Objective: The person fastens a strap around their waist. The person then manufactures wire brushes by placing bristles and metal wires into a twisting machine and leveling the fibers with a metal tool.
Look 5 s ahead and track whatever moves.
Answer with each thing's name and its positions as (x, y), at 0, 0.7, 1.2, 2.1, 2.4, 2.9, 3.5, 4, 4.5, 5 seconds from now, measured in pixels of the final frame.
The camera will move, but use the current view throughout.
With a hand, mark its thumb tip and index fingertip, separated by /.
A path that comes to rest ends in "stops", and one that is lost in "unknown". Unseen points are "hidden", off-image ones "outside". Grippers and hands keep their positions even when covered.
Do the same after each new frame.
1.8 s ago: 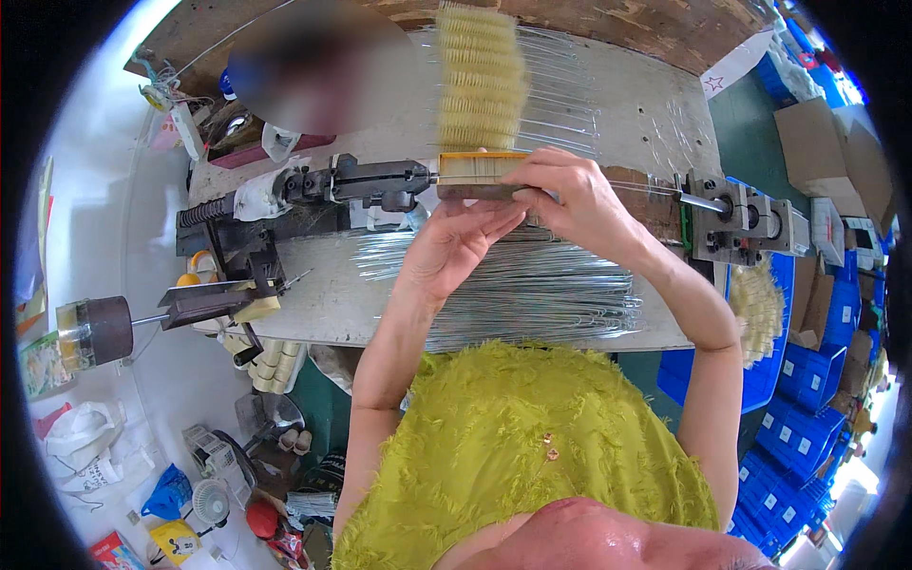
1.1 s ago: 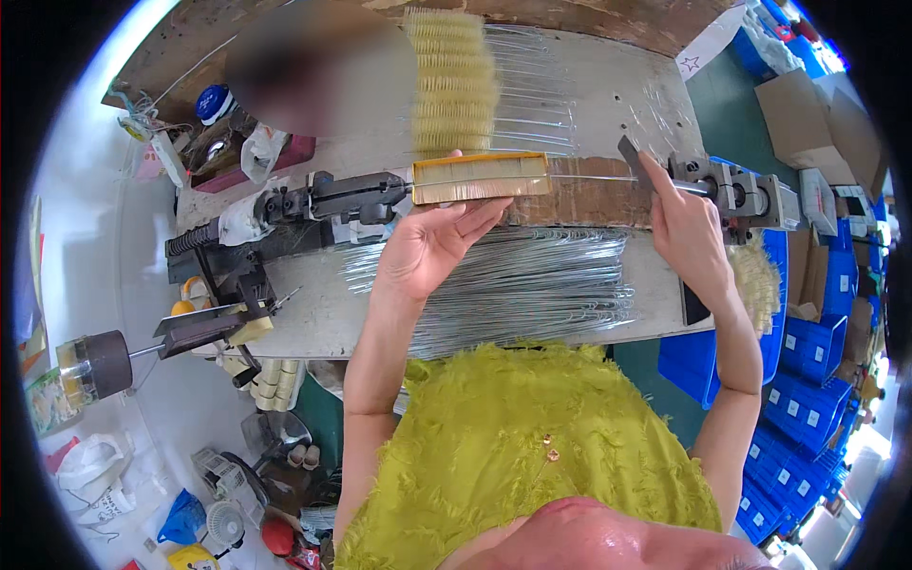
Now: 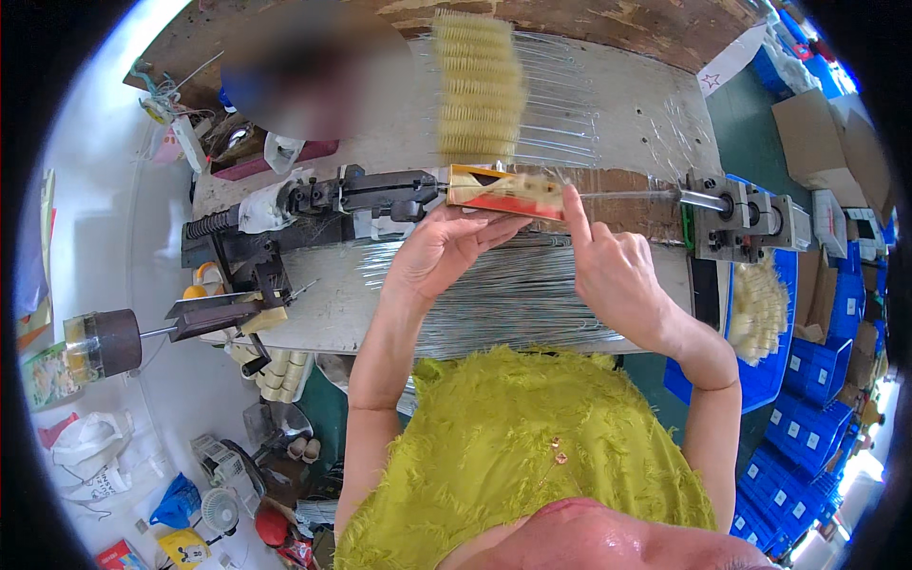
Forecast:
flat metal leveling blade: (563, 187) (638, 295) (652, 278) (749, 217) (530, 136) (635, 217) (466, 217) (468, 215) (540, 226) (649, 262)
red, black and yellow bristle tray: (506, 194) (492, 208) (492, 208) (492, 208) (492, 208) (492, 208) (492, 208) (492, 208) (515, 195) (624, 267)
clamp lever with pale blue wrap: (423, 224) (423, 224) (465, 236) (425, 242) (425, 242) (425, 242) (425, 242) (426, 232) stops
pale bristle brush on wire stem: (513, 187) (535, 179) (535, 179) (535, 179) (493, 123) (480, 144) stops
pale bristle bunch for a brush: hidden hidden hidden hidden hidden hidden hidden hidden (294, 302) (614, 210)
folded metal wire: hidden hidden hidden (626, 228) (442, 172) (583, 189) (583, 186) (577, 188) (565, 183) (565, 183)
left hand: (487, 218)/(507, 183) (254, 359)/(254, 367) (483, 247)/(483, 244) (552, 279)/(555, 269) (405, 241)/(414, 234) (562, 196)/(568, 190) (495, 266)/(514, 277) (469, 226)/(470, 220) (296, 294)/(313, 294) (605, 216)/(583, 236)
right hand: (595, 259)/(575, 188) (634, 298)/(638, 289) (637, 291)/(646, 283) (671, 213)/(676, 191) (556, 146)/(546, 121) (650, 202)/(661, 172) (489, 200)/(464, 186) (492, 200)/(462, 179) (564, 209)/(533, 175) (653, 274)/(640, 246)

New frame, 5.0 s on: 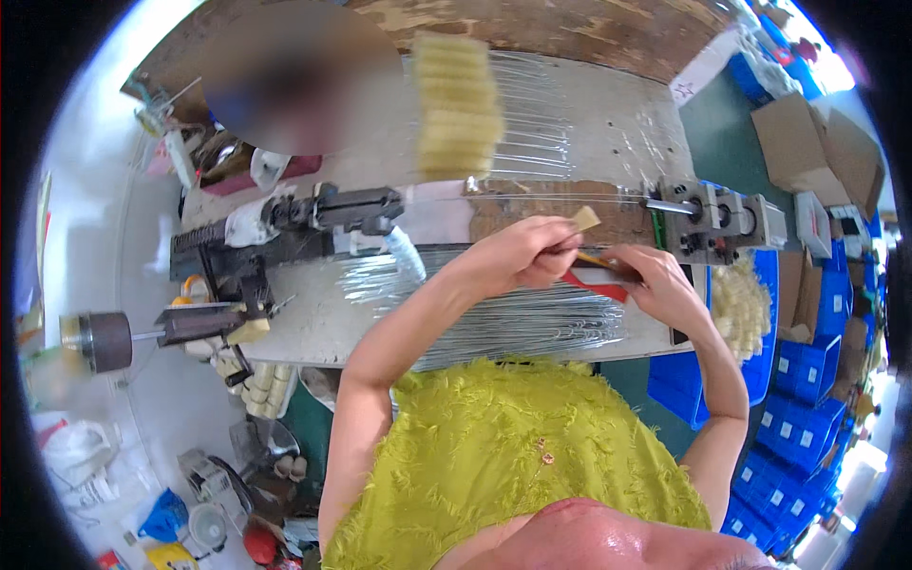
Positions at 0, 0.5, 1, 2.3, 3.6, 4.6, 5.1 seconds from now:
flat metal leveling blade: (621, 269) (570, 151) (519, 150) (477, 195) (480, 191) (531, 200) (534, 200)
red, black and yellow bristle tray: (598, 276) (521, 148) (484, 201) (471, 198) (476, 197) (476, 198) (478, 209)
pale bristle bunch for a brush: (583, 219) (458, 189) (456, 205) (467, 201) (473, 200) (471, 198) (483, 201)
left hand: (575, 226)/(553, 246) (457, 196)/(468, 215) (461, 210)/(488, 204) (469, 229)/(473, 189) (468, 227)/(468, 186) (459, 222)/(458, 173) (459, 232)/(476, 197)
right hand: (627, 281)/(612, 254) (579, 161)/(557, 134) (522, 182)/(504, 172) (518, 191)/(506, 179) (524, 187)/(514, 177) (572, 252)/(545, 194) (573, 274)/(549, 207)

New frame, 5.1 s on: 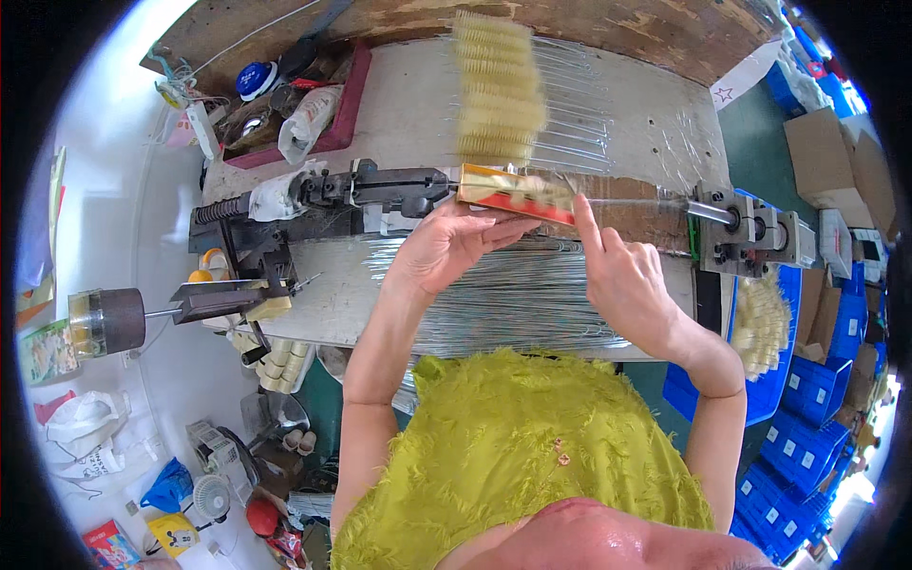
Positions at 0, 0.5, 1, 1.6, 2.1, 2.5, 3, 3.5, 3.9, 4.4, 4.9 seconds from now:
flat metal leveling blade: (573, 191) (648, 296) (661, 269) (831, 278) (585, 158) (615, 128) (478, 223) (474, 210) (539, 284) (550, 222) (676, 315)
red, black and yellow bristle tray: (517, 195) (504, 204) (504, 204) (504, 204) (504, 204) (504, 204) (504, 204) (504, 204) (495, 210) (533, 211) (648, 320)
clamp lever with pale blue wrap: (464, 238) (464, 238) (464, 238) (461, 239) (431, 242) (431, 242) (431, 242) (453, 249) (431, 232) stops
pale bristle bunch for a brush: (522, 188) (542, 190) (542, 190) (542, 190) (512, 139) (493, 145) stops
pale bristle bunch for a brush: hidden hidden hidden hidden hidden hidden hidden hidden hidden (354, 281) (601, 181)
folded metal wire: (598, 199) (598, 199) (598, 199) (598, 199) (572, 150) hidden hidden hidden hidden hidden hidden
folded metal wire: hidden hidden hidden (702, 259) (415, 211) (572, 158) (600, 189) (589, 191) (564, 188) stops
left hand: (495, 217)/(514, 183) (371, 280)/(378, 271) (359, 293)/(349, 283) (462, 353)/(467, 242) (402, 255)/(416, 250) (576, 172)/(580, 163) (418, 232)/(419, 213) (448, 210)/(474, 214) (424, 253)/(426, 237) (357, 287)/(361, 306) (607, 191)/(606, 204)
right hand: (606, 270)/(588, 200) (647, 297)/(649, 279) (650, 284)/(650, 282) (807, 242)/(792, 229) (617, 162)/(603, 154) (609, 138)/(603, 127) (509, 204)/(483, 180) (498, 197)/(474, 180) (546, 233)/(510, 220) (575, 223)/(573, 197) (692, 323)/(670, 296)

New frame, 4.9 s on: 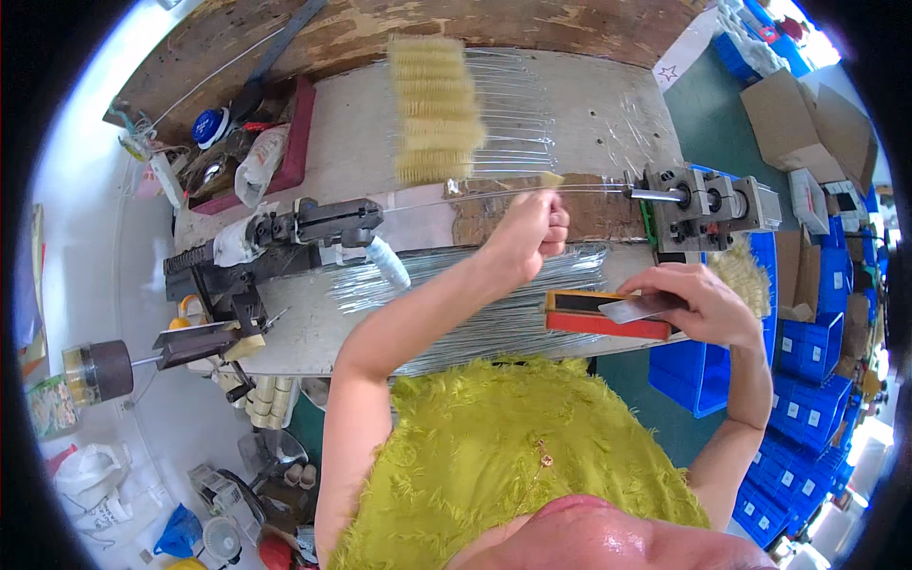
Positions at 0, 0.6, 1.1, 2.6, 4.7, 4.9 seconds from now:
flat metal leveling blade: (640, 306) (490, 154) (474, 166) (440, 202) (596, 287) (609, 291)
red, black and yellow bristle tray: (607, 315) (466, 199) (458, 198) (446, 198) (468, 224) (468, 224)
pale bristle bunch for a brush: (549, 182) (440, 205) (439, 203) (440, 201) (487, 197) (487, 197)
left hand: (557, 191)/(556, 205) (443, 217)/(465, 222) (448, 221)/(462, 195) (458, 236)/(461, 189) (395, 272)/(409, 259) (246, 367)/(249, 372)
right hand: (659, 312)/(631, 288) (505, 183)/(483, 168) (536, 187)/(501, 161) (487, 206)/(473, 189) (598, 282)/(596, 266) (608, 300)/(608, 288)

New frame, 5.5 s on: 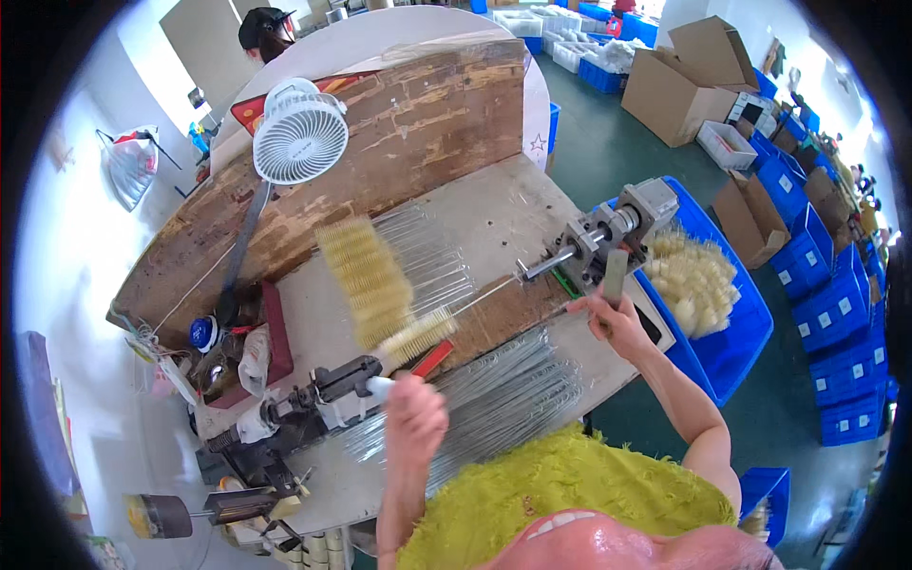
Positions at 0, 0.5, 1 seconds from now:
flat metal leveling blade: (614, 278) (537, 200) (397, 280)
clamp lever with pale blue wrap: (385, 388) (355, 400) (355, 400)
pale bristle bunch for a brush: (418, 338) (418, 338) (382, 304)
folded metal wire: (467, 305) (467, 305) (421, 281)
folded metal wire: hidden (474, 319) (358, 351)
left hand: (393, 385)/(402, 398) (453, 395)/(435, 361) (352, 406)/(355, 404)
right hand: (591, 293)/(585, 305) (476, 270)/(481, 261) (425, 275)/(408, 270)

